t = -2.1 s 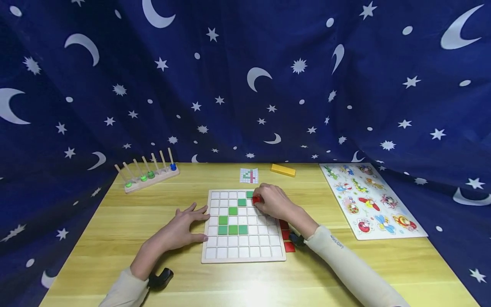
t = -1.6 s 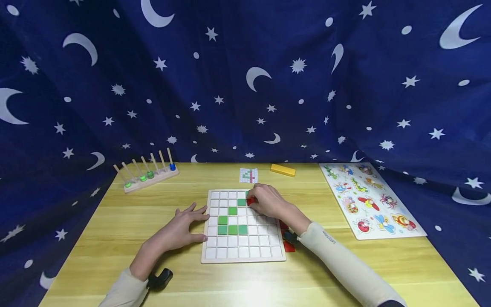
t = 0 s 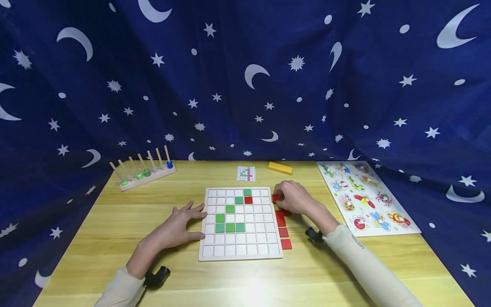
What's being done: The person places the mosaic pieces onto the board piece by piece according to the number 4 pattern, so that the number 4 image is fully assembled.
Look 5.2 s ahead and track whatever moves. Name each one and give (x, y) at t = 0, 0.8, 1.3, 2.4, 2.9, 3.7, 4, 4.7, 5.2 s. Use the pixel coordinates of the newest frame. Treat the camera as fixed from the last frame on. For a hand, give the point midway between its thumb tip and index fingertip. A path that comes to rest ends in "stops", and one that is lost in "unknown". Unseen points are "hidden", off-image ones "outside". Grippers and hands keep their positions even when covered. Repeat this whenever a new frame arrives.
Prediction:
red square mosaic tile: (276, 198) (254, 205) (249, 208) stops
red square mosaic tile: hidden hidden hidden hidden (286, 210) (260, 209) (252, 213) (249, 217) (249, 217)
right hand: (282, 202) (259, 208) (255, 211) (275, 206) (293, 215) (265, 214) (256, 217) (256, 219) (288, 221)

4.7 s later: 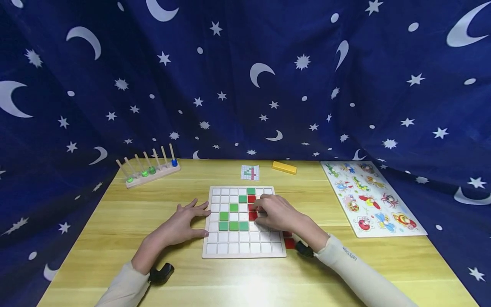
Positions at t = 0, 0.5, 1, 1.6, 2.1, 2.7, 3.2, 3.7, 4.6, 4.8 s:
red square mosaic tile: (283, 214) (283, 214) (282, 211) (283, 209) (279, 208) (255, 224) stops
right hand: (260, 218) (292, 221) (288, 214) (289, 213) (283, 213) (261, 228) (258, 229) (285, 223) (291, 221) (291, 219)

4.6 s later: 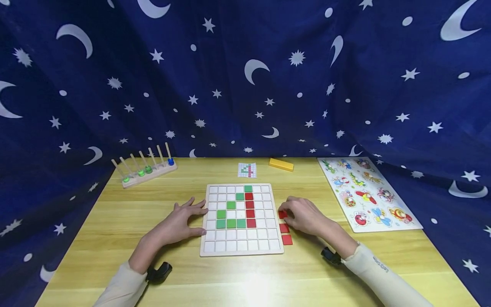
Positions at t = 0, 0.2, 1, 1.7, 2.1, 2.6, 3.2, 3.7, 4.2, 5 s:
red square mosaic tile: (282, 214) (283, 213) (256, 230) (252, 233) stops
red square mosaic tile: (284, 229) (284, 229) hidden hidden hidden (284, 227) (286, 224) (288, 218) (283, 220) (253, 242)
right hand: (288, 218) (288, 216) (261, 235) (259, 236) (280, 228) (289, 231) (289, 226) (290, 223) (285, 225) (256, 247)

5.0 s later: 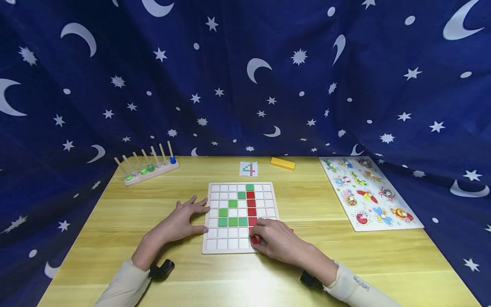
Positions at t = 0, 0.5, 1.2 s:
right hand: (258, 245) (262, 244) (293, 237)

